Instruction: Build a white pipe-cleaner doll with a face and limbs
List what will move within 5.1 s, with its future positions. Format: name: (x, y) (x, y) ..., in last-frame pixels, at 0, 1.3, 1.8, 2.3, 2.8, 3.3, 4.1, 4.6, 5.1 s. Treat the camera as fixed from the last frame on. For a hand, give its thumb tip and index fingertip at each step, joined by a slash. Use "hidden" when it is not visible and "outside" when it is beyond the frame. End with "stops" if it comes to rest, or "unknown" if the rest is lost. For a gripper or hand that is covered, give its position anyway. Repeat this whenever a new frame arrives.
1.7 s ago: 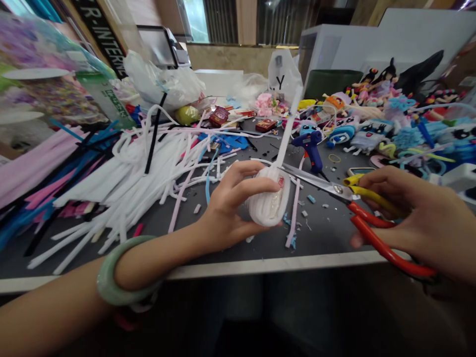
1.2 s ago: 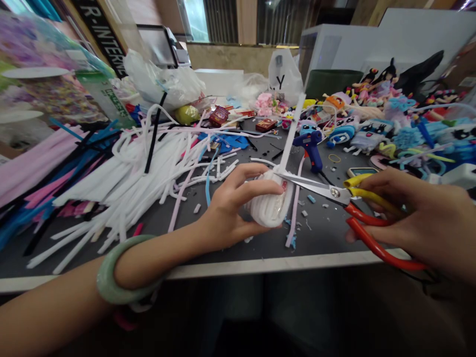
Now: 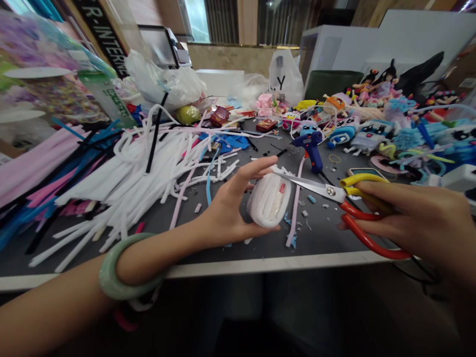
coiled white pipe-cleaner doll body: (269, 201) (270, 208) (277, 232) (275, 234) (272, 220) (269, 221) (271, 225) stops
red and yellow handled scissors: (341, 195) (339, 195) (331, 200) stops
white pipe-cleaner strip: hidden (270, 128) (297, 142) (321, 135) (319, 192) (312, 191) (308, 200) (304, 189) (304, 190)
left hand: (277, 234)/(276, 162) (280, 240)/(282, 168) (284, 247)/(302, 197) (286, 255)/(304, 206) (281, 242)/(286, 194) (283, 242)/(284, 199) (284, 243)/(287, 206) stops
right hand: (349, 210)/(357, 200) (327, 206)/(353, 213) (332, 201)/(341, 196) (307, 125)/(307, 158) (297, 218)/(292, 209) (285, 223)/(287, 210) (279, 222)/(288, 222) (287, 212)/(291, 196) (283, 206)/(294, 204)

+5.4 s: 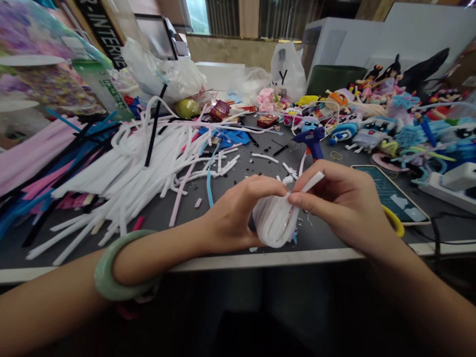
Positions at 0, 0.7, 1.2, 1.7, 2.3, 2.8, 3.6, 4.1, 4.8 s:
coiled white pipe-cleaner doll body: (276, 219) (277, 218) (278, 217) (277, 214) (274, 207) (269, 194) (265, 190) stops
red and yellow handled scissors: (394, 222) (394, 222) (394, 222) (394, 222) (336, 197) (399, 153) (335, 182) (328, 183) (331, 183)
white pipe-cleaner strip: (309, 184) (311, 185) (311, 183) (303, 175) (298, 166) (288, 154) (283, 149) (282, 148) (277, 156)
left hand: (281, 239)/(288, 198) (282, 233)/(289, 214) (282, 235)/(285, 217) (282, 232)/(284, 213) (280, 225)/(286, 204) (277, 215)/(280, 187) (276, 210)/(276, 183) stops
right hand: (286, 200)/(297, 199) (284, 198)/(296, 198) (286, 198)/(297, 195) (347, 193)/(359, 197) (344, 211)/(359, 214) (368, 190)/(404, 145) (327, 223)/(344, 183) (326, 219)/(344, 191) (327, 221)/(347, 187)

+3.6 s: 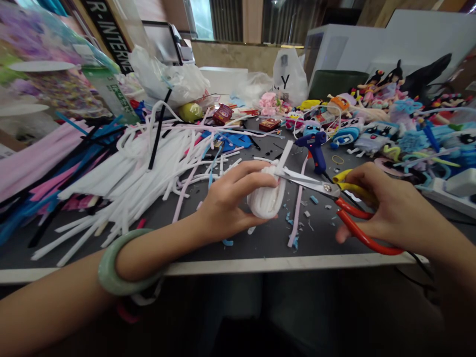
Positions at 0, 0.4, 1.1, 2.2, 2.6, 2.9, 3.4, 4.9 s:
red and yellow handled scissors: (335, 191) (330, 193) (332, 192) (336, 196) (335, 199) (333, 197) (339, 195) (362, 197)
white pipe-cleaner strip: (285, 155) (283, 154) (278, 161) (277, 158) (276, 156) (281, 154) (267, 147) (268, 150)
left hand: (277, 215)/(277, 188) (276, 214)/(276, 187) (275, 214)/(276, 187) (273, 219)/(287, 173) (273, 219)/(291, 172) (273, 218)/(289, 173) (275, 219)/(289, 164) (271, 215)/(281, 168)
right hand: (328, 229)/(345, 188) (328, 224)/(345, 196) (328, 226)/(348, 193) (331, 233)/(345, 197) (334, 227)/(344, 205) (333, 221)/(341, 206) (335, 230)/(341, 193) (360, 234)/(368, 198)

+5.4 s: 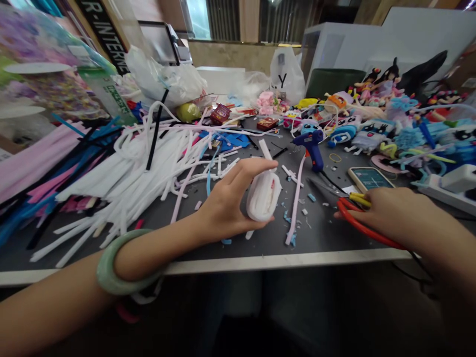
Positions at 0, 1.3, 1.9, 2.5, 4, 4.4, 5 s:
coiled white pipe-cleaner doll body: (263, 195) (284, 233) (274, 219) (272, 217) (268, 214) (268, 215) (267, 211)
red and yellow handled scissors: (344, 197) (323, 201) stops
white pipe-cleaner strip: (265, 150) (309, 207) (320, 208) (294, 198) (276, 208) hidden hidden
left hand: (272, 216)/(280, 167) (278, 252)/(316, 229) (281, 238)/(293, 202) (280, 234)/(285, 202) (279, 226)/(280, 200) (279, 226)/(281, 200) (281, 228)/(276, 195)
right hand: (339, 206)/(369, 215) (309, 217)/(305, 201) (330, 196)/(329, 195) (301, 191)/(297, 188) (283, 215)/(277, 217) (285, 210)/(278, 217) (283, 236)/(278, 224)

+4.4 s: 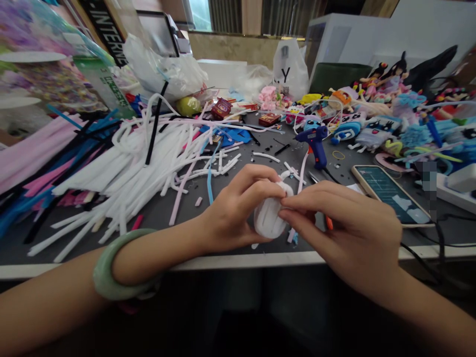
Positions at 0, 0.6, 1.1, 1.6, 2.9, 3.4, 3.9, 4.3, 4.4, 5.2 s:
coiled white pipe-cleaner doll body: (271, 212) (271, 208) (270, 208) (270, 205) (266, 194) (264, 190) (263, 190) (263, 190) (263, 190) (273, 213)
tiny pale pipe-cleaner scrap: hidden hidden hidden hidden hidden (305, 209) (305, 209) (304, 208) (303, 208) (289, 200)
left hand: (282, 224)/(285, 198) (284, 226)/(281, 192) (284, 224)/(282, 194) (279, 217)/(280, 193) (276, 207)/(277, 183) (269, 203)/(271, 188) (270, 202)/(270, 187) (270, 203)/(271, 187) (271, 205)/(272, 185) (278, 220)/(284, 211)
right hand: (289, 208)/(282, 214) (287, 234)/(282, 222) (275, 244)/(276, 219) (271, 238)/(275, 215) (277, 237)/(275, 213) (330, 175)/(326, 174) (311, 204)/(306, 207) (310, 205)/(306, 210) (312, 207)/(309, 212) (293, 202)/(295, 201)

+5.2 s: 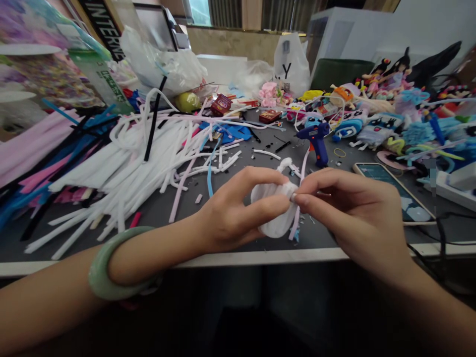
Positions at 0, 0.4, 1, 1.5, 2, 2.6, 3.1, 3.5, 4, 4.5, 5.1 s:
coiled white pipe-cleaner doll body: (274, 210) (274, 211) (276, 213) (275, 208) (273, 205) (274, 204) (272, 199) (272, 196) (270, 194) (272, 199) (272, 198)
left hand: (279, 218)/(286, 208) (282, 219)/(290, 207) (280, 221)/(286, 213) (278, 216)/(281, 212) (277, 215)/(280, 208) (278, 217)/(279, 208) (277, 208)/(276, 193) (274, 207)/(279, 192) (278, 205)/(276, 187) (276, 208)/(281, 197) (275, 206)/(280, 194)
right hand: (295, 199)/(297, 198) (292, 198)/(300, 200) (291, 202)/(307, 196) (287, 204)/(303, 190) (282, 207)/(297, 190) (284, 214)/(298, 190) (303, 183)/(301, 197) (298, 187)/(296, 192) (278, 208)/(290, 202) (280, 205)/(287, 214) (282, 207)/(289, 214)

